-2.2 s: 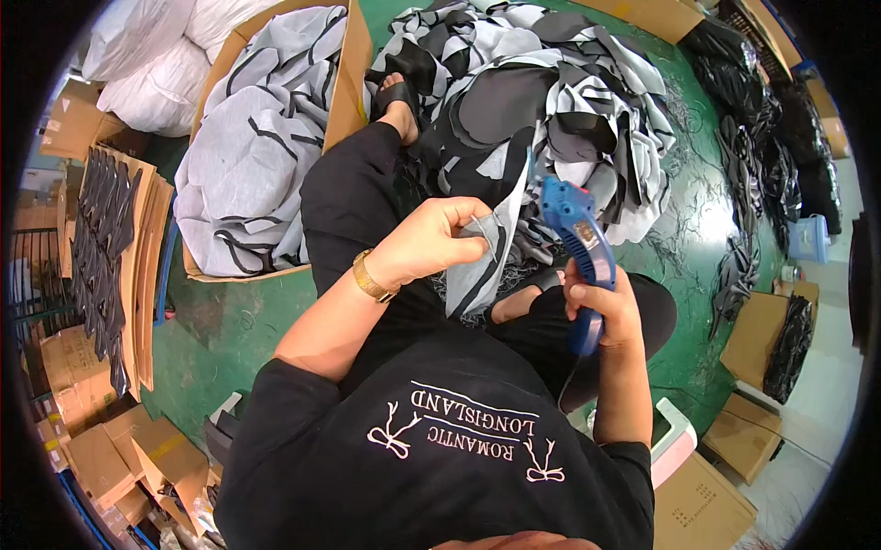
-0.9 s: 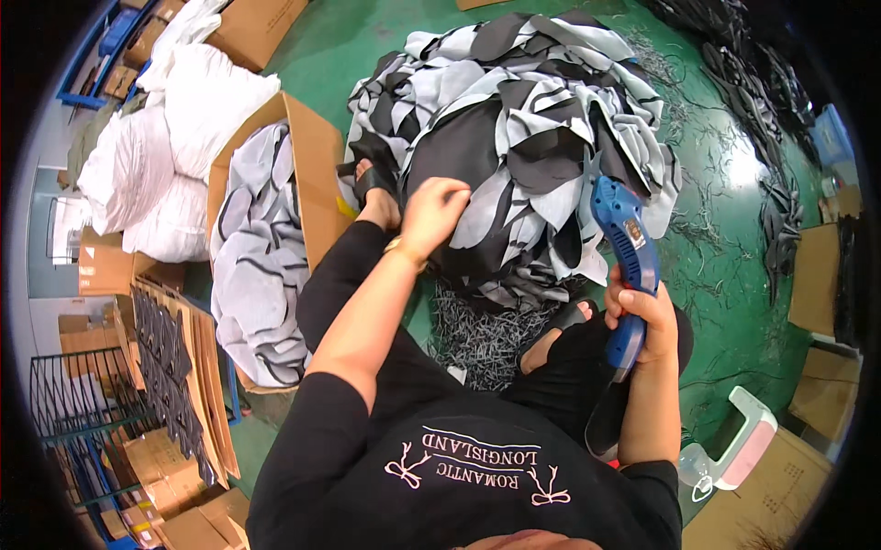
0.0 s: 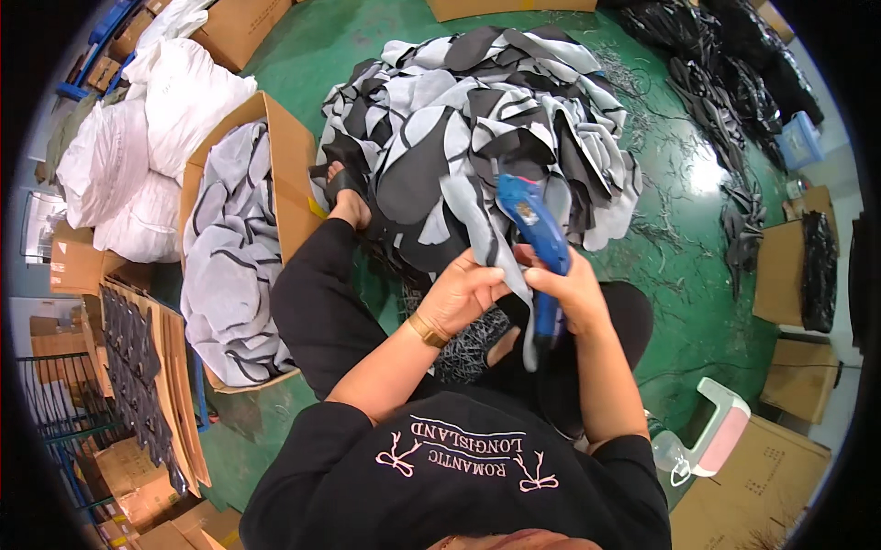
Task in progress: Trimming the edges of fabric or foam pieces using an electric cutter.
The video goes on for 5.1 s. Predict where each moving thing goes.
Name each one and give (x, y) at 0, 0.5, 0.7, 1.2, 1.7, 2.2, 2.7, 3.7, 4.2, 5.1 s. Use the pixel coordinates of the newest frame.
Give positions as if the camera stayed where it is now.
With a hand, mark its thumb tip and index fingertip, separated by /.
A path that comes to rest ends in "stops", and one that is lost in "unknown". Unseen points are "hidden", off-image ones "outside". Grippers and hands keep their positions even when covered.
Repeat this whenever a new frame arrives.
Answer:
blue electric cutter: (540, 236) (470, 279) (498, 283) (512, 344) (516, 340) (520, 342) (513, 335) (523, 351) stops
gray and black fabric piece: (485, 236) (417, 293) (382, 291) (371, 292) (378, 291) (377, 299) (392, 315) (372, 302) (371, 306) (376, 296)
left hand: (493, 268)/(502, 244) (424, 283)/(442, 276) (405, 281)/(420, 273) (405, 279)/(411, 266) (422, 293)/(419, 276) (420, 314)/(414, 281) (423, 333)/(427, 303) (412, 303)/(407, 273) (410, 311)/(404, 280) (408, 293)/(415, 278)
right hand: (525, 277)/(527, 249) (472, 330)/(481, 291) (494, 326)/(503, 299) (508, 386)/(514, 361) (514, 384)/(517, 357) (521, 389)/(520, 359) (512, 385)/(513, 356) (526, 396)/(524, 366) stops

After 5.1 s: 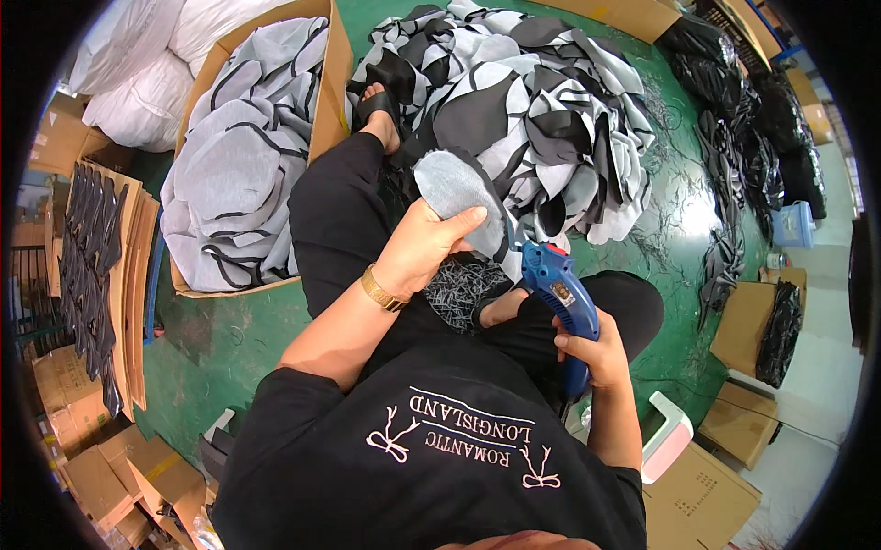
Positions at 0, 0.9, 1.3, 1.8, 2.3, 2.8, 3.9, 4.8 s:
blue electric cutter: (564, 296) (574, 272) (550, 204) (576, 284) (564, 293) (586, 250) (568, 288) (561, 228)
gray and black fabric piece: (464, 198) (490, 228) (505, 237) (483, 235) (490, 245) (494, 246) (484, 245) (502, 277)
left hand: (482, 210)/(485, 199) (501, 239)/(502, 214) (522, 257)/(529, 239) (493, 198)/(503, 184) (504, 220)/(516, 195) (504, 206)/(517, 197) (493, 224)/(474, 225) (512, 274)/(493, 269)
right hand: (559, 340)/(557, 317) (562, 318)/(560, 296) (527, 258)/(544, 233) (578, 327)/(564, 307) (567, 340)/(551, 323) (580, 300)/(568, 282) (567, 333)/(563, 307) (542, 279)/(551, 252)

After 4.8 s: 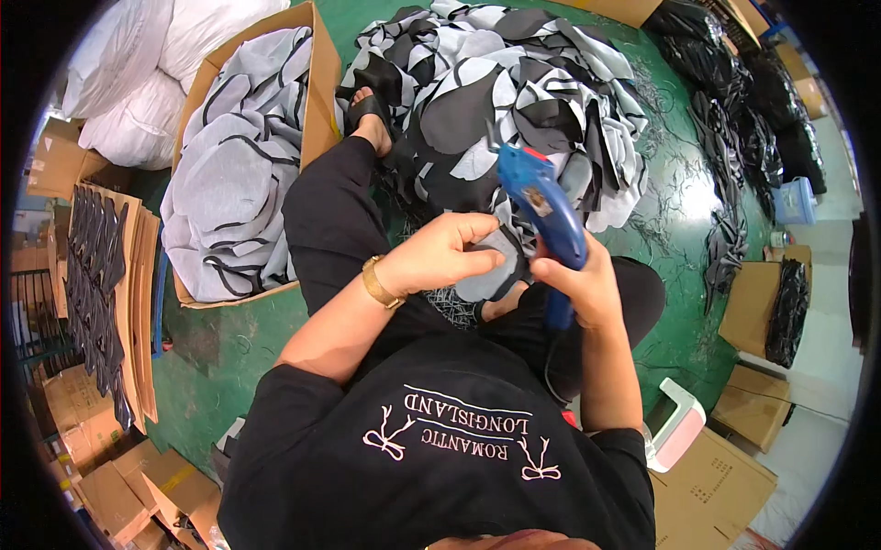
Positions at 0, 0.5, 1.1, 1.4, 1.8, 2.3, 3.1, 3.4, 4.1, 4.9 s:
blue electric cutter: (548, 214) (529, 223) (554, 268) (556, 266) (560, 268) (561, 247) (573, 241) (542, 192) (553, 295) (547, 288)
gray and black fabric piece: (491, 268) (491, 253) (449, 179) (451, 185) (451, 189) (458, 202) (466, 197) (484, 216) (476, 203) (477, 203)
left hand: (501, 264)/(481, 261) (473, 185)/(504, 186) (464, 178)/(471, 167) (476, 198)/(476, 178) (470, 208)/(479, 191) (470, 223)/(481, 200) (475, 217)/(483, 194) (508, 248)/(515, 222) (483, 217)/(491, 197) (486, 230)/(492, 203)
right hand: (531, 267)/(540, 240) (523, 287)/(525, 246) (550, 312)/(550, 289) (551, 312)/(549, 291) (558, 316)/(554, 293) (554, 295)/(552, 272) (564, 284)/(563, 263) (522, 251)/(536, 226) (563, 341)/(547, 325) (554, 333)/(537, 320)

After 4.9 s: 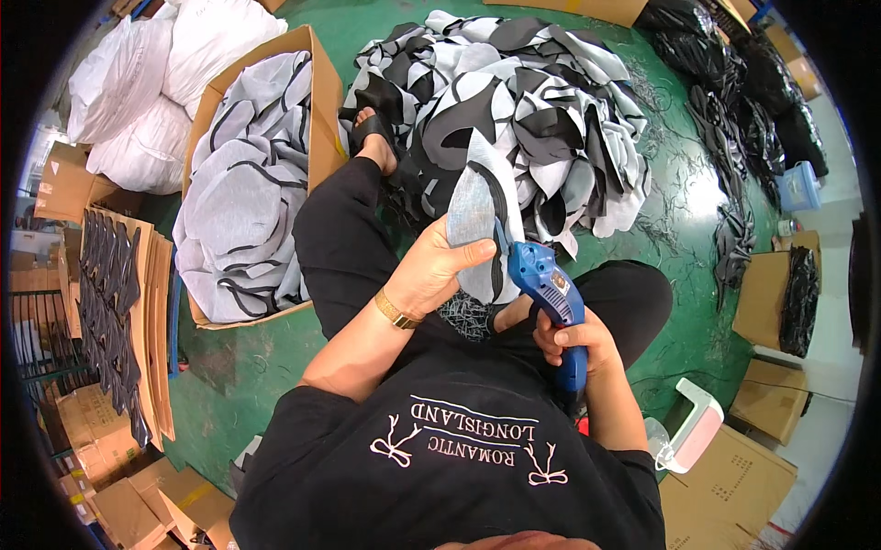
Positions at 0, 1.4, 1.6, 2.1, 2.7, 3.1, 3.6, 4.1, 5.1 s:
blue electric cutter: (555, 296) (546, 217) (531, 210) (557, 211) (551, 284) (551, 282) (552, 283) (553, 281) (546, 227)
gray and black fabric piece: (482, 217) (493, 219) (489, 245) (455, 222) (443, 204) (447, 205) (450, 209) (452, 212) (467, 229)
left hand: (491, 243)/(496, 216) (504, 245)/(502, 216) (518, 261)/(519, 239) (462, 214)/(470, 203) (470, 213)/(468, 195) (474, 215)/(472, 198) (478, 221)/(476, 202) (480, 228)/(476, 207) (465, 210)/(474, 200)
right hand: (563, 340)/(547, 328) (527, 272)/(536, 250) (530, 260)/(542, 241) (551, 257)/(553, 236) (549, 330)/(552, 304) (547, 331)/(552, 303) (548, 331)/(551, 302) (548, 328)/(548, 301) (540, 276)/(545, 249)

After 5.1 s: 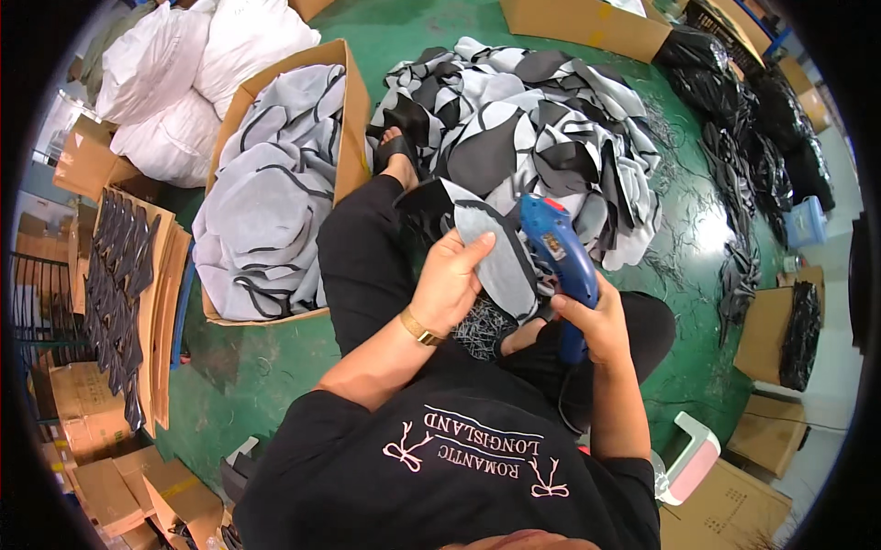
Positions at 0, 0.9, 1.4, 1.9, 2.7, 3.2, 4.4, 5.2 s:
blue electric cutter: (563, 257) (562, 312) (564, 304) (546, 249) (563, 318) (570, 319) (614, 268) (613, 263)
gray and black fabric piece: (490, 253) (488, 239) (488, 257) (510, 306) (490, 265) (488, 283) (297, 119) (297, 119)
left hand: (490, 235)/(499, 226) (494, 244)/(494, 227) (495, 262)/(499, 241) (520, 280)/(526, 276) (492, 245)/(496, 232) (493, 264)/(501, 252) (296, 170)/(286, 158) (485, 455)/(487, 438)
right hand: (555, 302)/(561, 278) (559, 353)/(559, 329) (562, 347)/(559, 326) (533, 298)/(551, 271) (561, 359)/(562, 338) (570, 360)/(567, 339) (611, 301)/(602, 285) (610, 289)/(601, 276)

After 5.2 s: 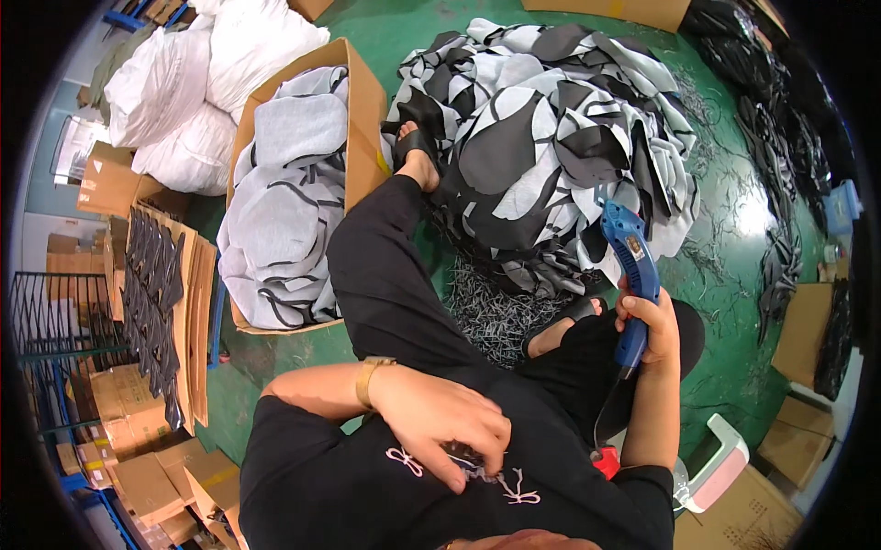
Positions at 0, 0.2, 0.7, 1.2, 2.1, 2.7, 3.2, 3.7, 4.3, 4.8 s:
blue electric cutter: (635, 268) (638, 253) (656, 247) (653, 244) (606, 279) (581, 320) (580, 317) (586, 300) (591, 287) (576, 330)
gray and black fabric piece: (500, 151) (500, 151) (500, 151) (533, 111) (494, 239) (462, 228) (460, 228) (475, 243) (478, 250) (465, 239)
left hand: (470, 484)/(475, 466) (474, 479)/(465, 463) (541, 169)/(533, 165) (543, 145)/(539, 142) (507, 247)/(515, 240) (495, 241)/(498, 230) (500, 254)/(502, 254) (503, 277)/(508, 263) (500, 262)/(502, 243) (493, 251)/(489, 229)
right hand: (629, 300)/(622, 282) (633, 289)/(625, 272) (650, 281)/(638, 265) (647, 273)/(639, 260) (596, 330)/(599, 302) (573, 368)/(577, 342) (574, 366)/(576, 338) (576, 349)/(577, 322) (575, 332)/(582, 303) (570, 379)/(575, 351)

